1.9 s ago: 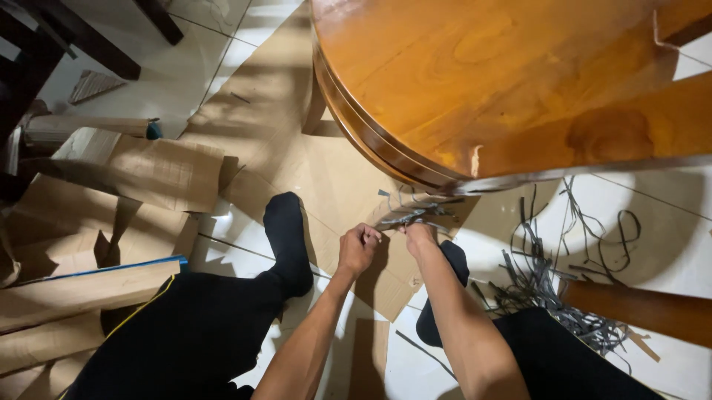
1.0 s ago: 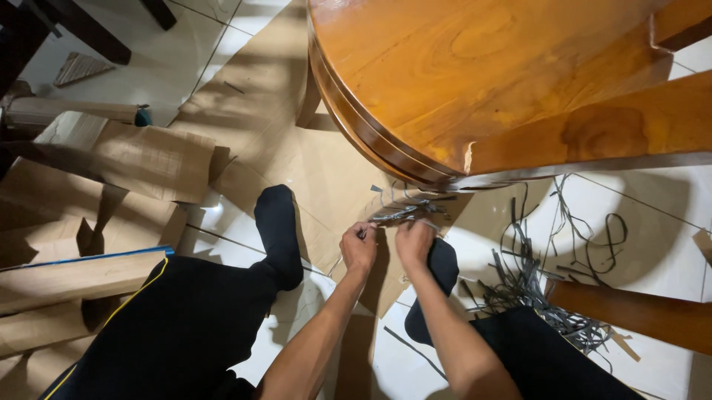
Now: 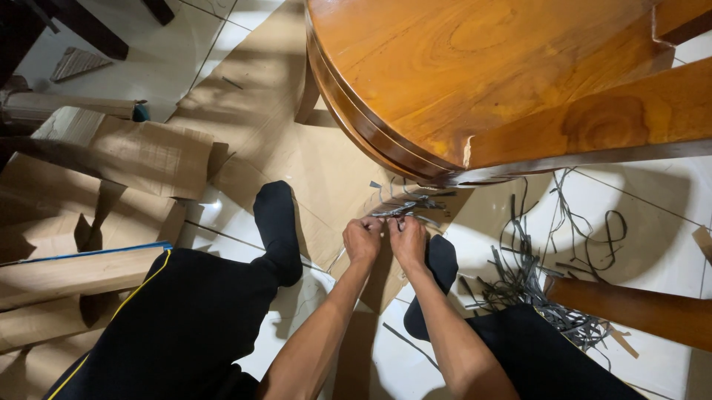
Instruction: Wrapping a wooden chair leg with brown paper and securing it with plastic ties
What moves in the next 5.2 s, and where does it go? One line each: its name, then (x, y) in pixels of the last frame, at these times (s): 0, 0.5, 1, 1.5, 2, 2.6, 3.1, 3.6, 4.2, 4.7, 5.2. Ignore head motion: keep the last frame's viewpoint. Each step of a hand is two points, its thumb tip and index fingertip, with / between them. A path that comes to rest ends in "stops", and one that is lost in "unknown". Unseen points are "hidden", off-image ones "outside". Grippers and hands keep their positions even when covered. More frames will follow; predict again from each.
right hand: (391, 220)/(397, 228) (392, 222)/(394, 224) (387, 231)/(385, 229) (408, 221)/(407, 228) (405, 221)/(406, 230) (388, 229)/(387, 229) (388, 221)/(391, 221) (389, 222)/(392, 220) (393, 222)/(396, 220) (392, 228)/(391, 225) (405, 221)/(399, 224)

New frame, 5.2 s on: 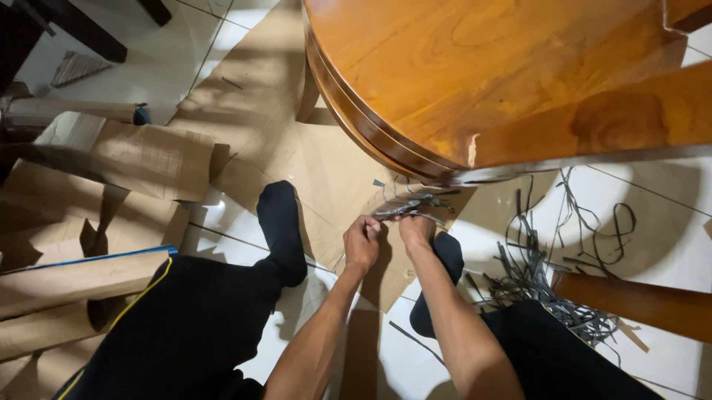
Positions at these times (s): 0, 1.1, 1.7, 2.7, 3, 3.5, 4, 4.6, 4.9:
left hand: (373, 227)/(377, 227) (384, 216)/(383, 214) (387, 216)/(385, 215) (385, 218)/(381, 217) (383, 217)/(382, 216) (377, 222)/(378, 215) (383, 222)/(381, 216) (384, 218)/(380, 218) (378, 217)/(377, 216)
right hand: (410, 217)/(405, 219) (400, 220)/(397, 219) (394, 220)/(391, 217) (390, 219)/(394, 220) (388, 222)/(389, 218) (389, 220)/(385, 220) (390, 219)/(388, 218) (392, 218)/(391, 219) (401, 214)/(397, 213)

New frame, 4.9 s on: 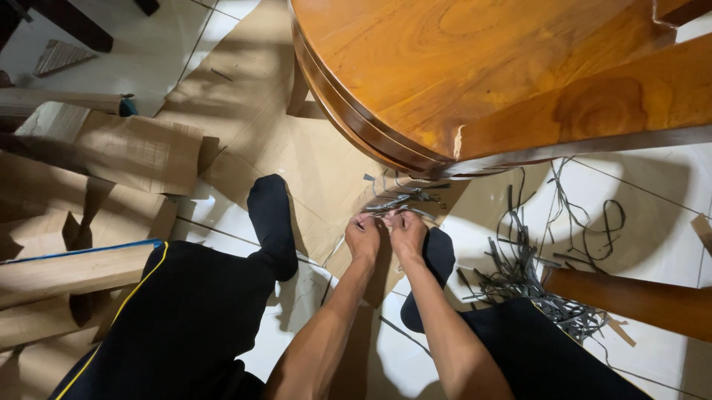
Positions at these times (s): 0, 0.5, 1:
left hand: (371, 217)/(371, 217) (348, 230)/(349, 229) outside
right hand: (395, 215)/(391, 213) (404, 230)/(404, 227) (377, 264)/(374, 262)

